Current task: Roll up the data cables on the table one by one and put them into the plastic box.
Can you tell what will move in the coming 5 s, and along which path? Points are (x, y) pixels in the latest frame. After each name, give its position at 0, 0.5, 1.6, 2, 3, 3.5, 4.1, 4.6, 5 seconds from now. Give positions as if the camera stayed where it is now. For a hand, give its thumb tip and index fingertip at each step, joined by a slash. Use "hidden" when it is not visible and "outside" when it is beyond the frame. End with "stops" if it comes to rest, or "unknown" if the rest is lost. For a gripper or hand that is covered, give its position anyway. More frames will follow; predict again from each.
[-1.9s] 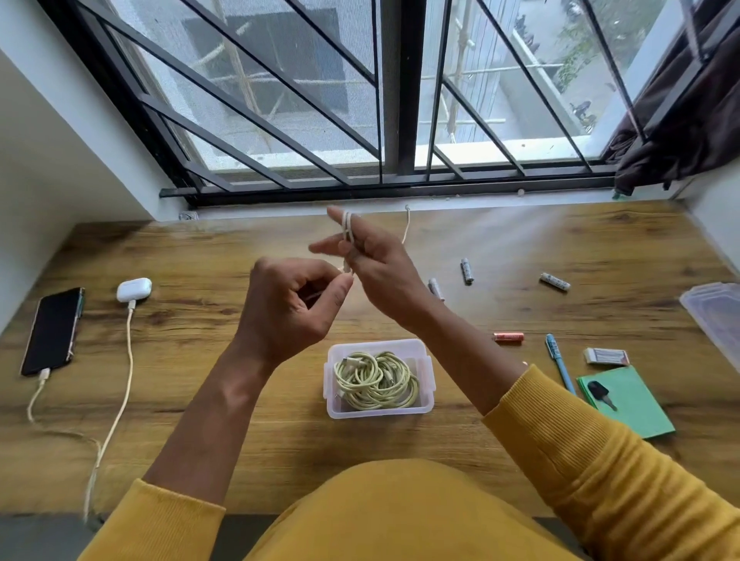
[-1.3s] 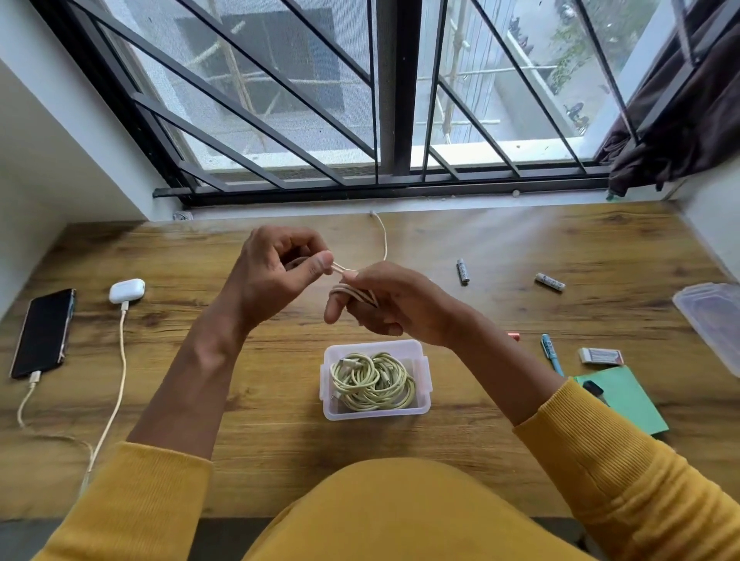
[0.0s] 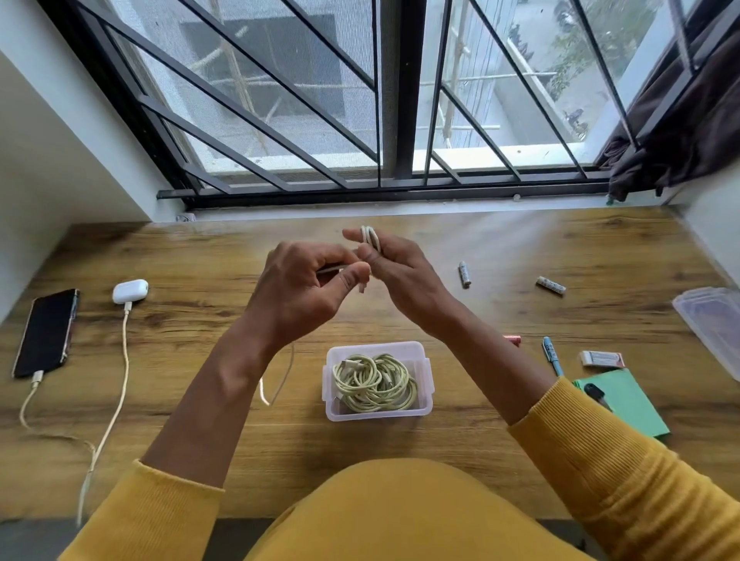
white data cable: (369, 243) (367, 270) (400, 211) (376, 274) (392, 213) (393, 241) (372, 278) (376, 254) (383, 274)
left hand: (367, 264)/(364, 275) (362, 252)/(356, 254) (394, 280)/(396, 275) (364, 253)/(364, 250) (377, 270)/(383, 246) (375, 279)/(383, 273) (351, 256)/(354, 246) (343, 249)/(369, 247) (359, 264)/(372, 259)
right hand: (362, 246)/(348, 238) (367, 243)/(344, 299) (373, 208)/(365, 197) (367, 249)/(367, 301) (393, 197)/(363, 194) (385, 253)/(376, 254) (367, 242)/(354, 310) (384, 242)/(358, 267) (374, 231)/(361, 294)

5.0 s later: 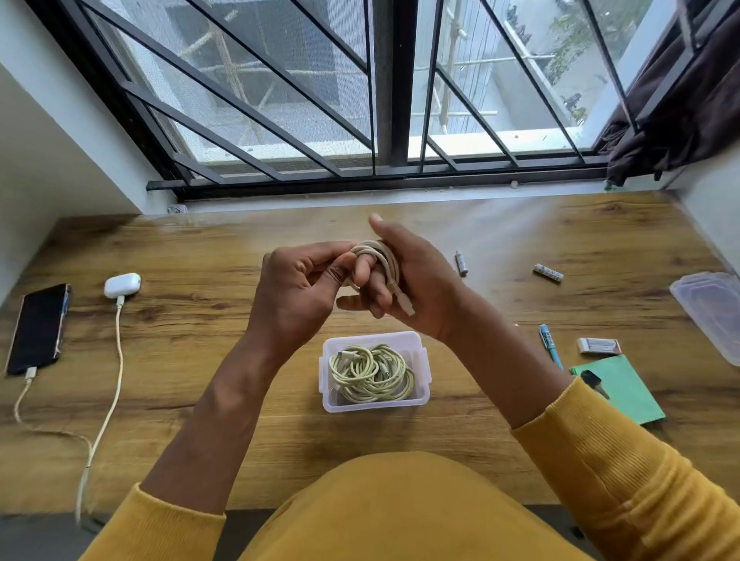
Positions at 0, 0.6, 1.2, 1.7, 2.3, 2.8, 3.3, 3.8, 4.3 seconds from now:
white data cable: (377, 264) (358, 261) (339, 258) (328, 257) (352, 276) (353, 274) stops
left hand: (352, 254)/(366, 249) (335, 261)/(351, 247) (318, 245)/(329, 241) (307, 234)/(315, 248) (333, 257)/(344, 257) (334, 253)/(346, 251) (330, 249)/(339, 253) (333, 249)/(342, 246) (338, 253)/(343, 254)
right hand: (368, 220)/(355, 285) (357, 243)/(312, 264) (364, 227)/(355, 250) (346, 268)/(356, 257) (360, 248)/(360, 242) (356, 263)/(354, 267) (364, 264)/(358, 238) (360, 266)/(355, 254) (358, 261)/(359, 251)

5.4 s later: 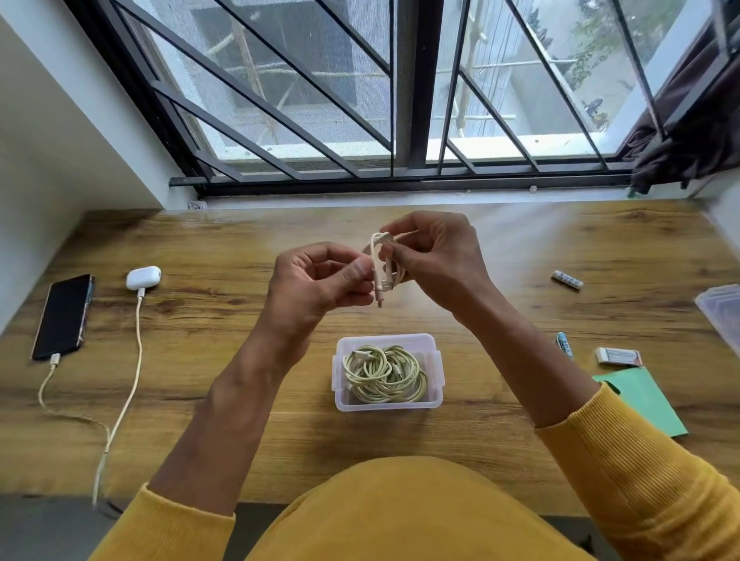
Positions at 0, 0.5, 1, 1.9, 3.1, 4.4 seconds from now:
white data cable: (385, 264) (376, 264) (372, 273) (362, 278) (365, 286) (378, 270)
left hand: (368, 269)/(366, 265) (369, 269)/(364, 256) (377, 266)/(357, 267) (364, 257)/(359, 248) (347, 279)/(351, 275) (375, 271)/(381, 283)
right hand: (386, 250)/(385, 237) (377, 249)/(375, 236) (378, 261)/(380, 251) (368, 272)/(371, 263) (366, 278)/(373, 264) (378, 258)/(383, 252)

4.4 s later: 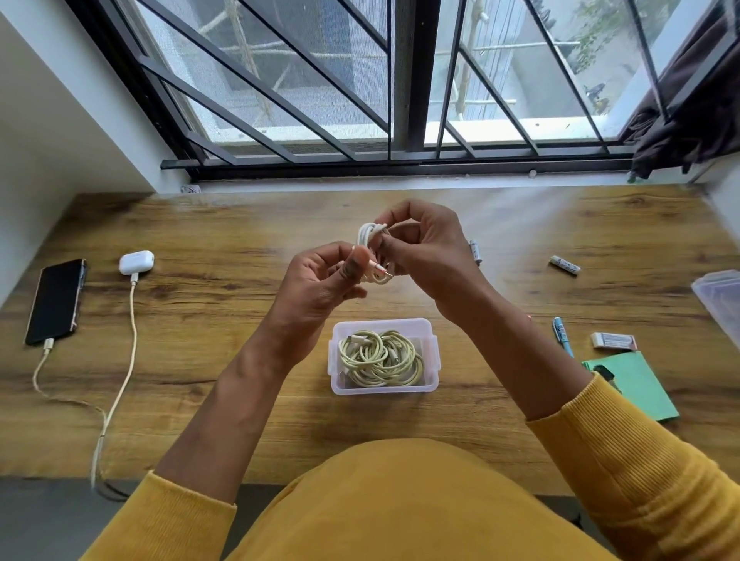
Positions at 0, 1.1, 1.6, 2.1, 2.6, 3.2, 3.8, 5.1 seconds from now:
white data cable: (375, 252) (362, 245) (365, 258) (360, 267) (370, 269) (379, 269) (371, 273) (378, 297)
left hand: (371, 252)/(377, 266) (360, 254)/(351, 255) (358, 262)/(349, 262) (367, 257)/(333, 274) (369, 263)/(357, 273) (370, 257)/(367, 267) (374, 273)/(351, 273) (368, 297)/(362, 289)
right hand: (375, 240)/(380, 235) (371, 260)/(372, 223) (383, 262)/(376, 240) (372, 277)/(374, 251) (370, 279)/(377, 251) (376, 277)/(375, 247) (378, 280)/(375, 252) (391, 292)/(389, 287)

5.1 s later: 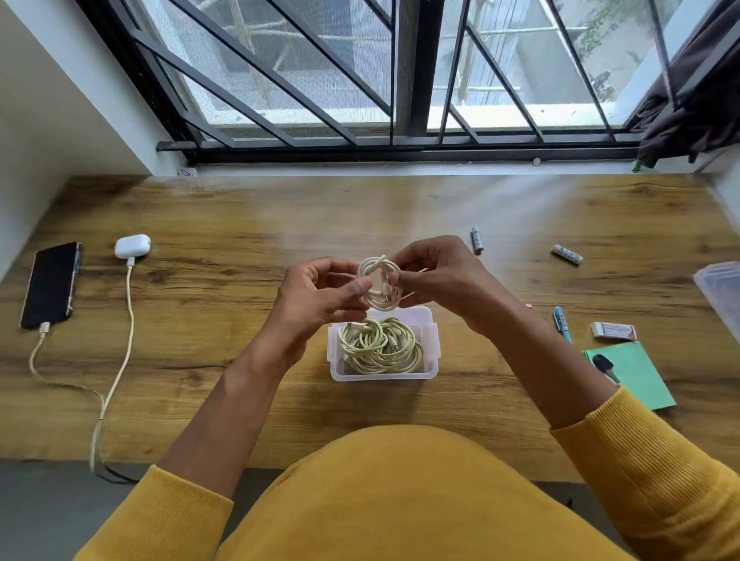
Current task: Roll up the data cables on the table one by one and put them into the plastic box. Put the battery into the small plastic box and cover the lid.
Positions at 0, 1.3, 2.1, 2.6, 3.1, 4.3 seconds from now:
white data cable: (379, 283) (394, 341) (404, 341) stops
translucent plastic box lid: (723, 291) (723, 291) (723, 291) (723, 291) (723, 291) (645, 244)
left hand: (369, 284)/(362, 275) (383, 343)/(379, 319) (385, 331)/(383, 311) (528, 298)/(534, 294) (688, 309)/(697, 308) (641, 245)/(657, 229)
right hand: (392, 279)/(389, 273) (402, 347)/(403, 313) (408, 339)/(407, 312) (548, 305)/(550, 294) (733, 340)/(734, 326) (710, 276)/(709, 274)

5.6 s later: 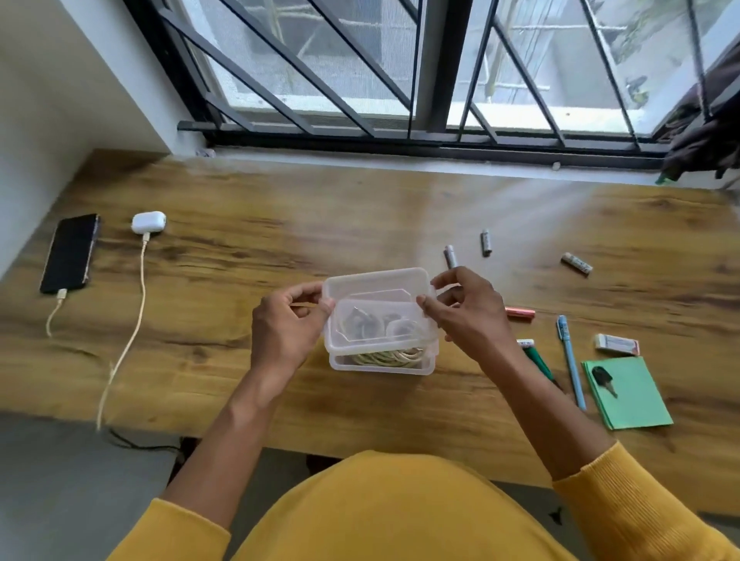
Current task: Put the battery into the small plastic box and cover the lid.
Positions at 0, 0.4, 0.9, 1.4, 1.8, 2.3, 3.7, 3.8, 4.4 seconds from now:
translucent plastic box lid: (379, 309) (387, 335) (384, 334) (384, 333) (383, 333) (384, 333) (389, 332) stops
left hand: (329, 296)/(321, 281) (341, 310)/(332, 296) (339, 312)/(332, 295) (341, 310)/(346, 306) (343, 313)/(331, 312) (343, 313)/(329, 327) (380, 356)/(328, 302) stops
right hand: (418, 294)/(432, 284) (427, 319)/(442, 321) (418, 323)/(436, 324) (424, 320)/(431, 320) (420, 321)/(432, 316) (420, 322)/(432, 318) (427, 344)/(449, 318) (428, 341)/(448, 316) (429, 340)/(445, 328)

